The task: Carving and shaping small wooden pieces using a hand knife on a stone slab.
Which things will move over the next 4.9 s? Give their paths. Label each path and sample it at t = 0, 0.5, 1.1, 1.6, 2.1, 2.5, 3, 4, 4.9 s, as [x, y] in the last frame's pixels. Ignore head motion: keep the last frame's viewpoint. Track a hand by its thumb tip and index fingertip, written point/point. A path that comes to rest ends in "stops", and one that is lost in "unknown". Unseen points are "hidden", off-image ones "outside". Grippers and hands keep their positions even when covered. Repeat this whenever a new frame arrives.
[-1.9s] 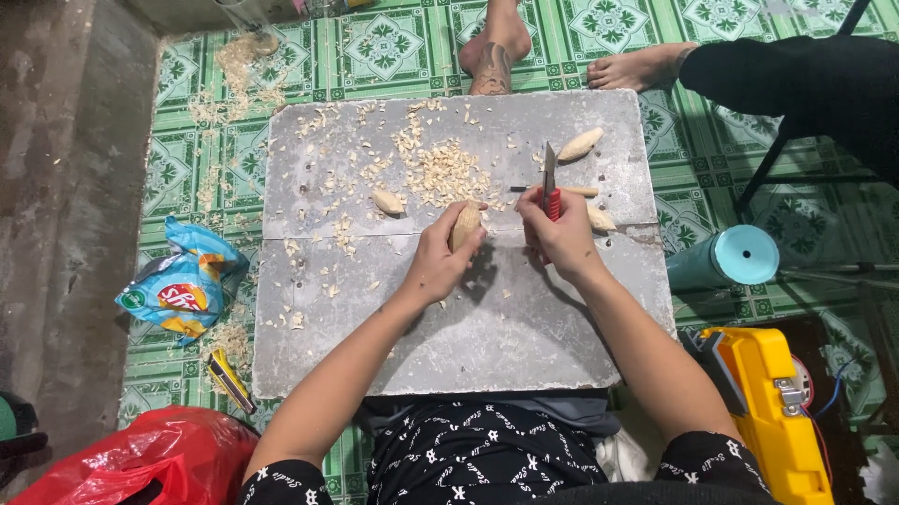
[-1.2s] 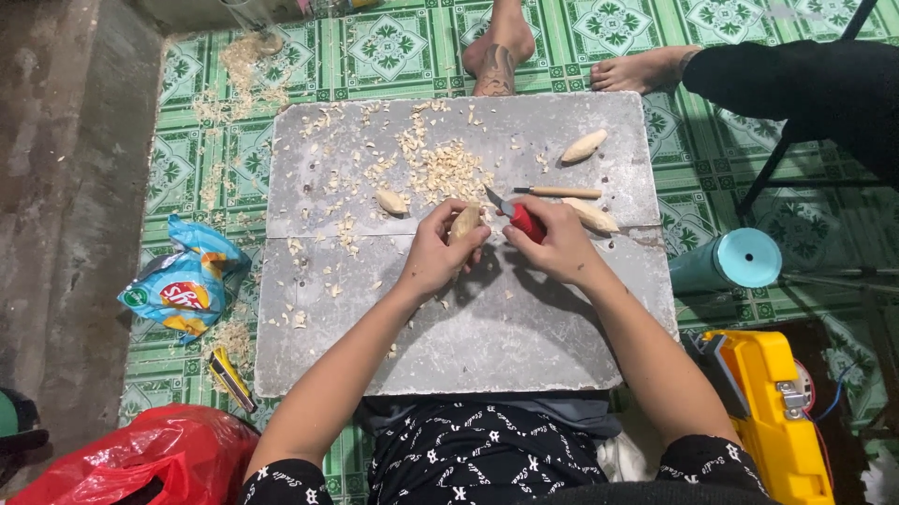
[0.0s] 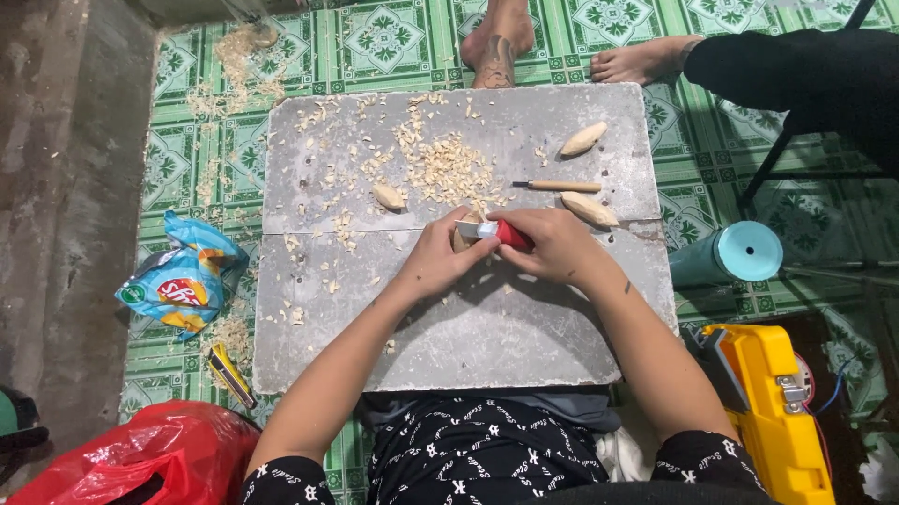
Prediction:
red-handled knife: [494, 230] [492, 234] [491, 231] [491, 228] [498, 234] [504, 242] [528, 222] [560, 186] [492, 236]
left hand: [496, 244]/[479, 238] [499, 244]/[463, 249] [500, 241]/[459, 250] [500, 238]/[460, 248] [500, 247]/[464, 252] [499, 252]/[478, 254] [497, 248]/[486, 237] [493, 246]/[494, 235] [496, 251]/[482, 246]
right hand: [497, 249]/[494, 220] [497, 250]/[496, 223] [500, 252]/[499, 222] [498, 249]/[500, 222] [502, 246]/[497, 247] [502, 257]/[509, 269] [495, 231]/[503, 221] [525, 200]/[522, 191] [497, 251]/[489, 223]

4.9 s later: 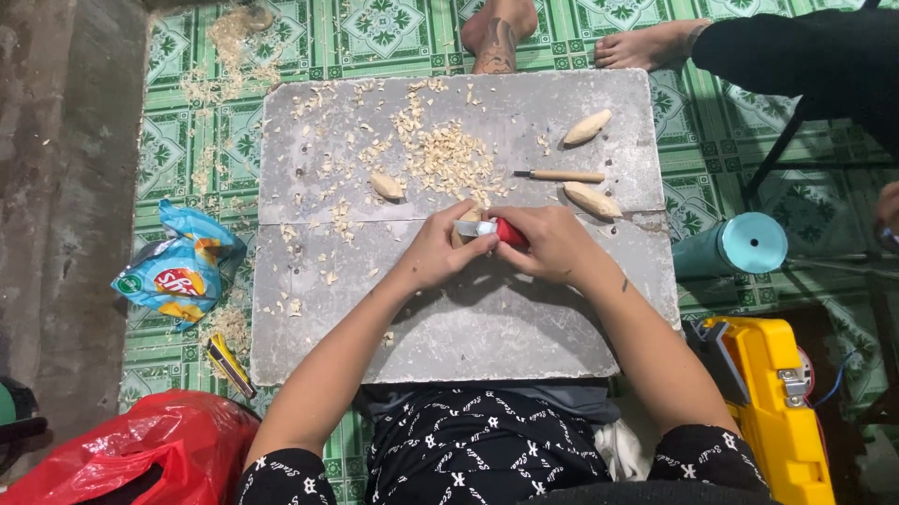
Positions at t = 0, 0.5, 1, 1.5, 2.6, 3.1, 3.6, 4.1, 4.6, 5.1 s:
red-handled knife: [493, 227] [492, 228] [490, 225] [492, 219] [532, 211] [519, 215] [552, 192] [501, 216] [492, 228] [493, 229]
left hand: [497, 244]/[482, 237] [499, 243]/[468, 242] [496, 236]/[461, 242] [497, 230]/[459, 240] [497, 245]/[488, 233] [500, 243]/[483, 234] [497, 239]/[492, 224] [492, 230]/[485, 226] [500, 249]/[489, 241] [497, 242]/[474, 240]
right hand: [498, 243]/[490, 214] [497, 245]/[494, 213] [495, 241]/[497, 210] [495, 237]/[500, 206] [504, 233]/[509, 232] [496, 220]/[503, 210] [521, 196]/[522, 198] [496, 237]/[492, 198] [498, 243]/[489, 211] [499, 245]/[492, 214]

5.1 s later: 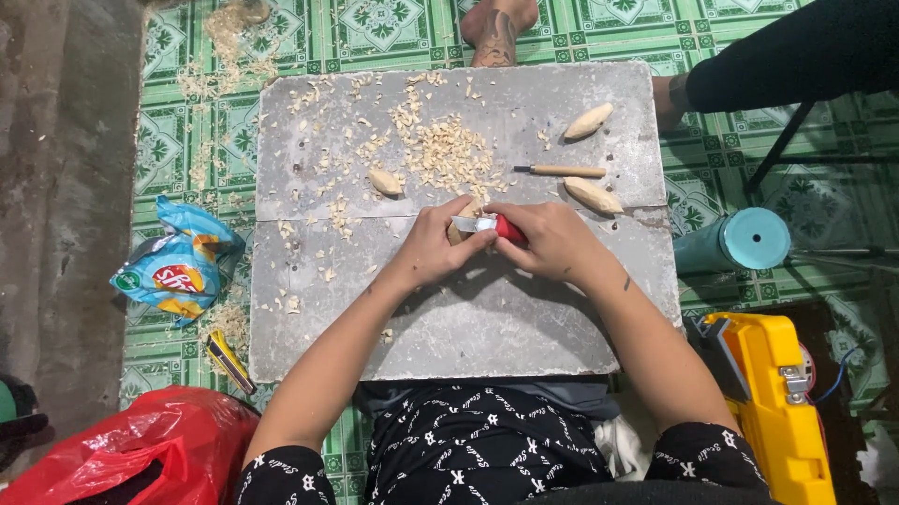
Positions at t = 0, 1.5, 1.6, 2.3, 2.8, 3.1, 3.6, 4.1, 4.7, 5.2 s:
red-handled knife: [492, 224] [493, 219] [494, 219] [505, 226] [532, 204] [518, 202] [516, 192] [550, 172] [538, 171] [518, 181]
tapered pale wooden piece: [459, 227] [457, 222] [457, 222] [469, 227] [468, 215] [475, 211] [482, 209] [477, 215] [461, 201] [454, 203]
left hand: [496, 237]/[473, 235] [496, 226]/[472, 237] [495, 224]/[472, 237] [501, 235]/[488, 239] [491, 223]/[489, 216] [497, 229]/[493, 211] [498, 223]/[490, 205] [496, 227]/[487, 210] [482, 210]/[481, 198] [469, 190]/[468, 216]
right hand: [498, 240]/[491, 209] [495, 230]/[491, 229] [494, 228]/[499, 240] [504, 237]/[525, 256] [501, 220]/[507, 207] [492, 209]/[501, 199] [492, 201]/[506, 203] [529, 184]/[522, 177] [522, 180]/[527, 178] [511, 197]/[511, 171]

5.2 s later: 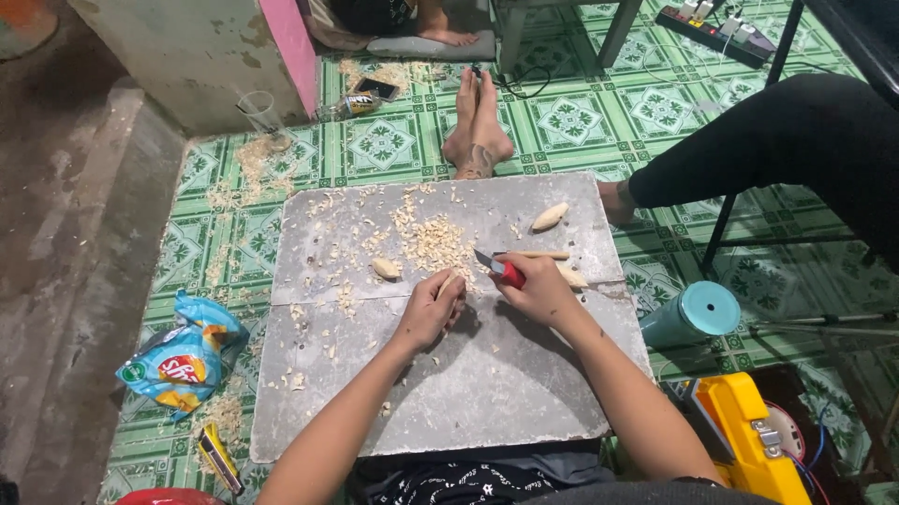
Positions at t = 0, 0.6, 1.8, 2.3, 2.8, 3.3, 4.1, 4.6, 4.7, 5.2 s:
red-handled knife: [501, 269] [502, 268] [492, 273] [493, 272] [494, 272] [491, 275] [478, 293] stops
left hand: [460, 276]/[460, 300] [440, 264]/[458, 286] [454, 272]/[456, 261] [457, 281]/[462, 275] [455, 280]/[462, 274] [462, 282]/[462, 275] [478, 306]/[470, 300] [484, 305]/[462, 312] [482, 307]/[459, 313] [483, 303]/[454, 310]
right hand: [496, 283]/[495, 262] [497, 284]/[488, 253] [491, 287]/[484, 259] [491, 288]/[486, 259] [491, 287]/[486, 260] [491, 290]/[486, 262] [481, 308]/[474, 280] stops

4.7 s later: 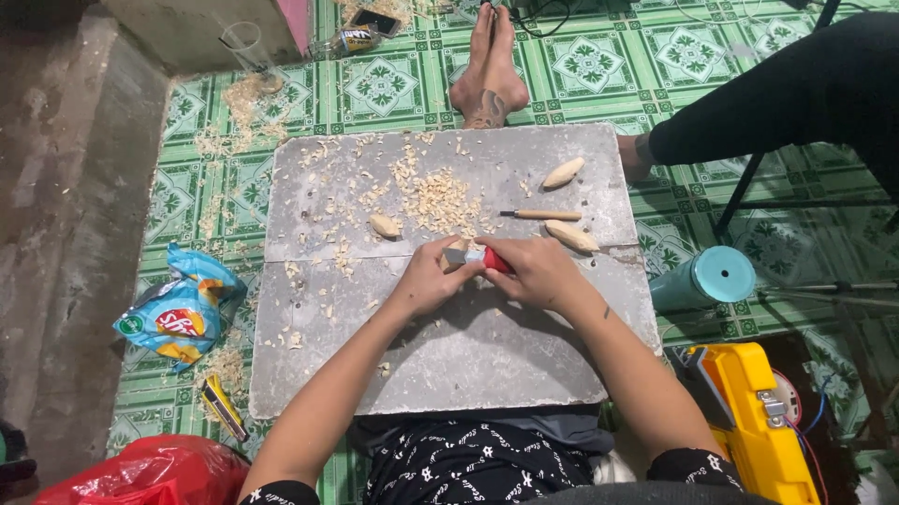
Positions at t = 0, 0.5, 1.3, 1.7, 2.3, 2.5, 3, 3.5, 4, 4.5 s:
red-handled knife: [480, 255] [480, 256] [482, 250] [485, 253] [513, 251] [507, 245] [498, 250] [510, 244] [520, 220] [480, 257]
left hand: [486, 268]/[462, 274] [487, 263]/[457, 270] [489, 262]/[455, 271] [490, 266]/[461, 271] [487, 271]/[469, 262] [483, 271]/[473, 256] [481, 268]/[472, 249] [480, 269]/[473, 245] [471, 262]/[475, 252] [478, 265]/[470, 257]
right hand: [487, 271]/[478, 239] [489, 271]/[483, 238] [488, 267]/[488, 236] [487, 264]/[483, 246] [492, 267]/[493, 261] [483, 261]/[494, 240] [483, 257]/[486, 243] [488, 249]/[491, 247] [498, 228]/[510, 194] [481, 272]/[475, 246]

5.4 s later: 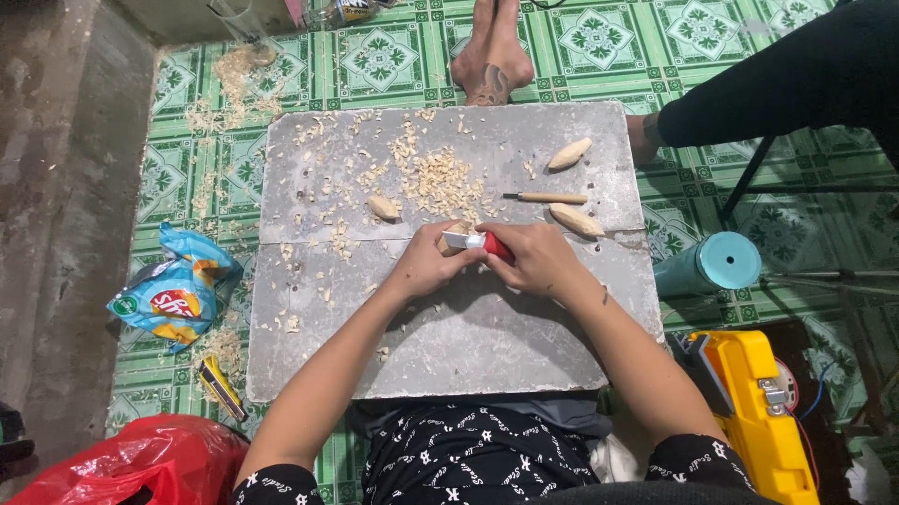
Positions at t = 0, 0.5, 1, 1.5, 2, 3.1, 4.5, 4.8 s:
red-handled knife: [480, 241] [480, 235] [481, 233] [483, 232] [487, 235] [507, 226] [524, 208] [521, 204]
left hand: [487, 256]/[465, 259] [485, 248]/[461, 255] [490, 246]/[457, 254] [488, 243]/[455, 251] [490, 247]/[457, 253] [485, 256]/[477, 245] [482, 239]/[472, 231] [467, 223]/[469, 224]
right hand: [488, 257]/[482, 229] [488, 251]/[486, 224] [489, 251]/[490, 221] [489, 249]/[493, 226] [490, 248]/[491, 231] [484, 237]/[486, 224] [499, 221]/[502, 219] [506, 216]/[501, 198]

